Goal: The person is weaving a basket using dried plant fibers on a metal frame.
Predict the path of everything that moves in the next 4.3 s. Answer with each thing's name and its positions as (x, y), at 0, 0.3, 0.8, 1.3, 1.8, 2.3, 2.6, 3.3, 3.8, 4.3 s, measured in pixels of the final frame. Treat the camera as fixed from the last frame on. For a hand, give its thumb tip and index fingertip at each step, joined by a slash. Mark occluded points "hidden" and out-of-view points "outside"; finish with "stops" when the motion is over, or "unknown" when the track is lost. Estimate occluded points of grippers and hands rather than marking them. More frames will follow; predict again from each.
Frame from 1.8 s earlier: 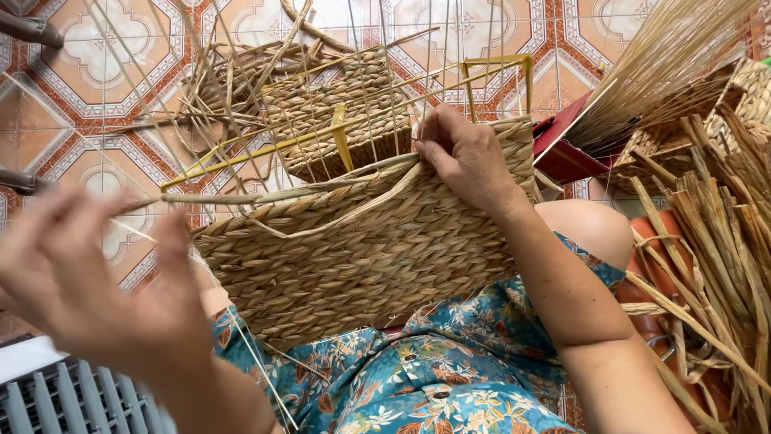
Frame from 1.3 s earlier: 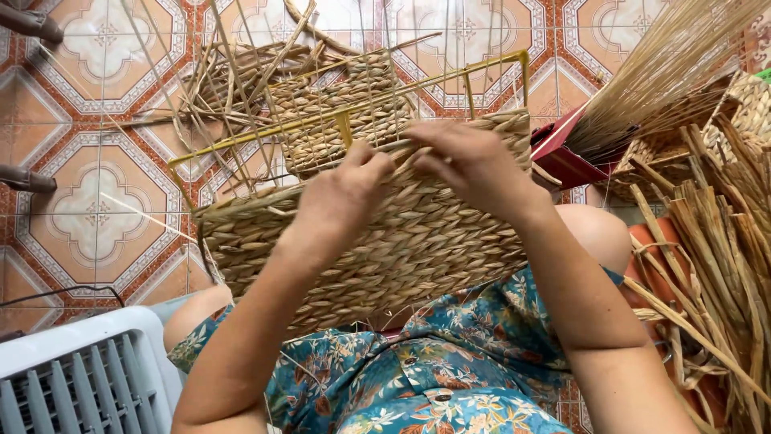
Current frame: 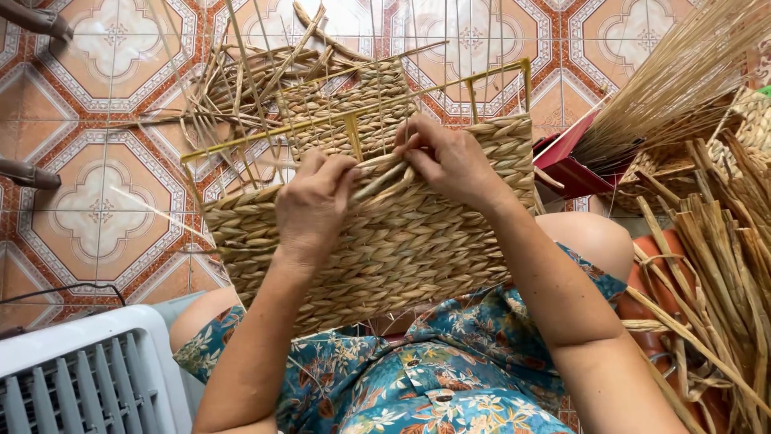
large woven basket on yellow metal frame: (371, 227) (365, 198) (385, 236) (390, 244) (369, 250) (388, 256) (393, 257) (396, 268) (396, 262) (409, 272)
dried fiber strand: hidden hidden hidden hidden hidden (744, 245) (701, 185) (581, 222) (598, 214) (588, 213)
left hand: (354, 172)/(351, 162) (271, 218)/(262, 213) (255, 279)/(234, 273) (244, 303)/(233, 299) (234, 327)/(223, 311) (239, 331)/(233, 318) (237, 320)/(231, 309) (241, 301)/(231, 283) (235, 303)/(226, 283) (242, 305)/(233, 287)
right hand: (412, 150)/(402, 137) (537, 123)/(543, 111) (562, 166)/(553, 167) (585, 198)/(578, 196) (725, 234)/(722, 223) (704, 244)/(720, 241) (699, 189)/(699, 182) (592, 191)/(582, 190) (598, 173)/(588, 168) (596, 185)/(593, 185)

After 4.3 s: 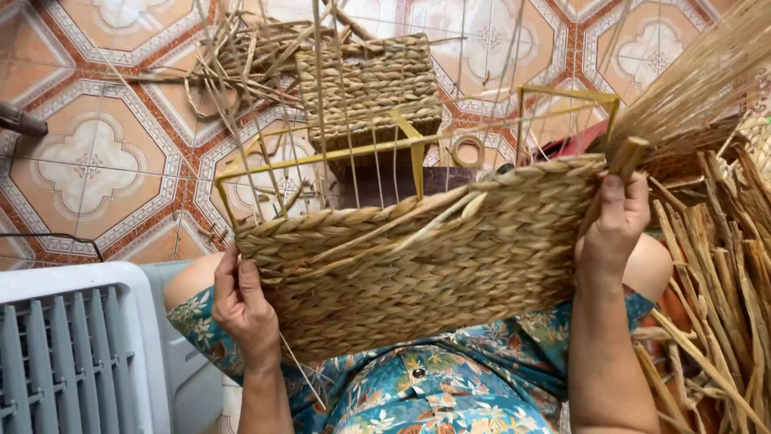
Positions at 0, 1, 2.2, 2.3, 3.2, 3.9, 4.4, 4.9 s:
large woven basket on yellow metal frame: (416, 247) (424, 245) (420, 244) (418, 245) (408, 247) (397, 246) (397, 246) (391, 244)
small woven basket: (369, 96) (364, 89) (378, 98) (378, 107) (359, 109) stops
dried fiber strand: (600, 205) (609, 216) (607, 199) (607, 196) hidden (557, 203) (391, 226) outside
left hand: (244, 263)/(236, 244) (275, 131)/(285, 115) (326, 152)/(320, 132) (324, 156)/(321, 136) (254, 165)/(265, 165) (153, 239)/(165, 234) (356, 202)/(386, 197) outside/(6, 210)
right hand: (612, 178)/(609, 178) (628, 188)/(622, 189) (622, 179)/(613, 185) (622, 176)/(613, 182) (596, 150)/(585, 152) (557, 195)/(537, 185) (403, 236)/(396, 221) (409, 222)/(403, 201)

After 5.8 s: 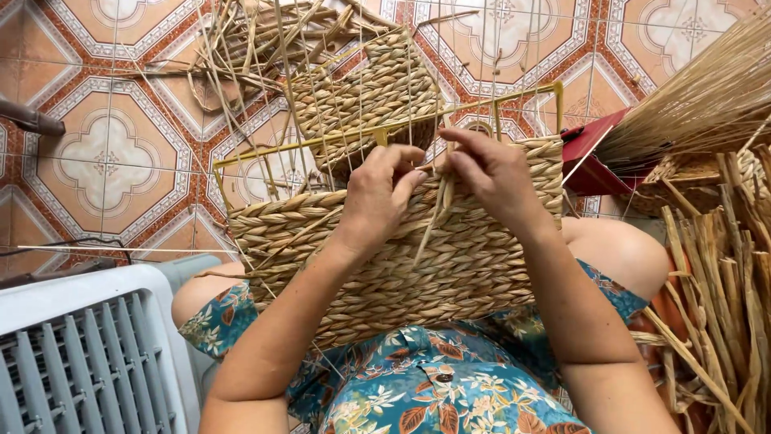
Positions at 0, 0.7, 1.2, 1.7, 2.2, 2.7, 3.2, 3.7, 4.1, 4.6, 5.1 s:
dried fiber strand: (295, 239) (289, 248) (281, 240) (298, 221) (260, 248) (273, 280) (239, 230) (202, 174) (311, 73) (368, 60) (399, 47)
left hand: (422, 172)/(425, 156) (437, 167)/(428, 157) (434, 215)/(420, 162) (364, 174)/(368, 168) (411, 148)/(420, 157) (376, 172)/(374, 151) (381, 197)/(383, 153) (378, 173)/(354, 163) (384, 188)/(369, 177) (367, 173)/(372, 162) (367, 158)/(376, 155)
right hand: (453, 155)/(446, 132) (452, 184)/(457, 176) (432, 144)/(437, 137) (417, 177)/(412, 161) (426, 159)/(425, 153) (408, 166)/(396, 158) (408, 150)/(405, 136) (394, 166)/(394, 154) (399, 150)/(406, 138) (404, 178)/(389, 152) (405, 139)/(405, 128)

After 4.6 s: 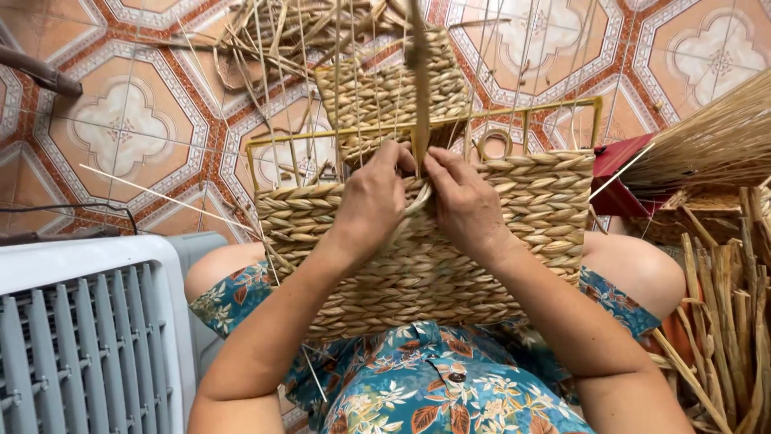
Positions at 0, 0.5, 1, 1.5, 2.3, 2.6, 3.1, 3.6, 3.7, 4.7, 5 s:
dried fiber strand: (418, 60) (447, 49) (445, 50) (443, 56) (448, 90) (505, 161) (512, 153) (508, 94) (492, 97) (419, 149) (361, 174)
left hand: (402, 173)/(407, 163) (398, 158)/(408, 155) (400, 156)/(409, 156) (406, 155)/(409, 155) (389, 150)/(378, 146) (382, 176)/(371, 170) (388, 170)/(384, 172) (396, 177)/(390, 169) (375, 175)/(377, 175) (318, 199)/(346, 207) (307, 209)/(320, 223)
right hand: (437, 182)/(427, 154) (443, 144)/(444, 133) (525, 22)/(523, 33) (506, 81)/(519, 47) (440, 143)/(447, 137) (430, 146)/(437, 134) (475, 151)/(479, 132) (582, 136)/(593, 124) stops

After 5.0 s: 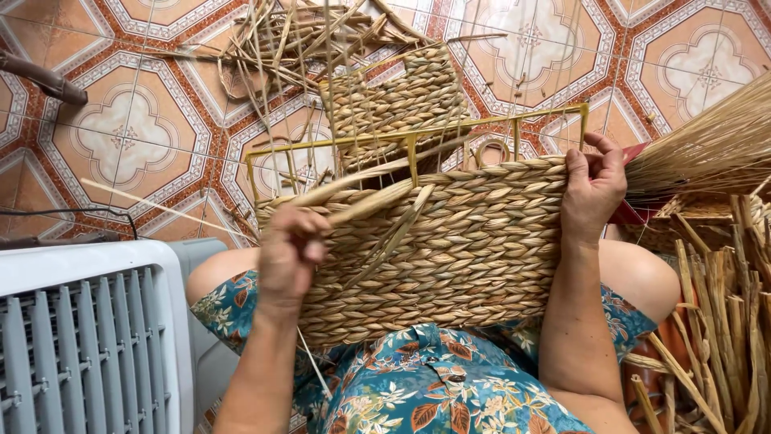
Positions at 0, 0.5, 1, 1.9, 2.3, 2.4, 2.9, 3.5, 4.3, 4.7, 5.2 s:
dried fiber strand: (361, 178) (273, 208) (236, 229) (219, 243) (240, 238) (246, 236) (288, 269) (359, 214) (223, 77) (284, 71) (257, 241)
left hand: (307, 213)/(319, 227) (170, 223)/(187, 216) (414, 245)/(390, 180) (369, 225)/(358, 214) (397, 202)/(390, 199) (390, 182)/(384, 187) (380, 171)/(400, 170) (366, 193)/(355, 178) (362, 169)/(364, 166) (351, 122)/(377, 136) (373, 207)/(348, 175)
right hand: (573, 148)/(586, 136) (576, 144)/(589, 131) (506, 137)/(501, 127) (406, 176)/(399, 164) (406, 169)/(407, 163) (409, 167)/(412, 163) (404, 162)/(398, 159) (398, 165)/(403, 156) (390, 167)/(392, 159) (390, 162)/(388, 160) (387, 160)/(390, 146)

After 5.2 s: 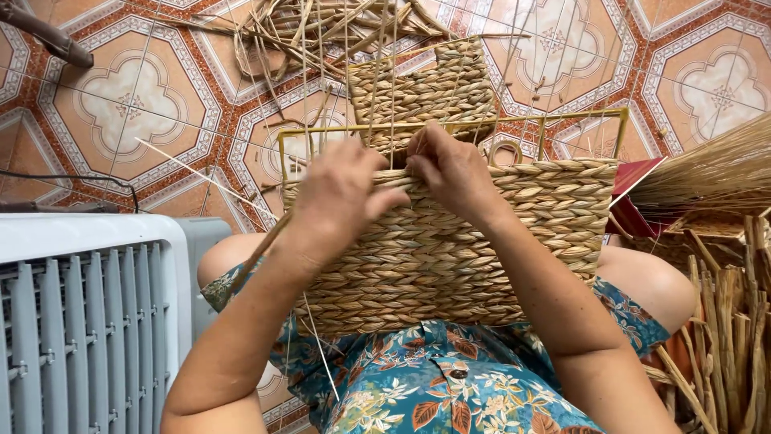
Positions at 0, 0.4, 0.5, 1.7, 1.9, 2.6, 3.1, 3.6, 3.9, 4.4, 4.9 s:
dried fiber strand: (279, 229) (265, 215) (259, 216) (372, 193) (368, 200) (323, 235) (323, 235) (323, 235) (323, 235) (298, 243) (377, 190)
dried fiber strand: hidden hidden hidden hidden hidden (702, 289) (738, 258) (485, 271) (136, 233) (60, 181) (241, 207)
left hand: (395, 204)/(373, 169) (375, 161)/(376, 159) (375, 157)/(373, 152) (371, 182)/(362, 161) (361, 190)/(353, 177) (253, 184)/(255, 173) (312, 198)/(309, 177) (335, 172)/(368, 176) outside/(63, 137) (142, 117)/(164, 110) (384, 166)/(384, 157)
right hand: (412, 157)/(416, 143) (391, 177)/(395, 163) (390, 172)/(396, 162) (393, 174)/(386, 159) (397, 159)/(400, 151) (696, 303)/(710, 301) (724, 277)/(732, 275) (435, 243)/(431, 224) (462, 198)/(454, 188) (397, 156)/(393, 133) (409, 162)/(415, 158)

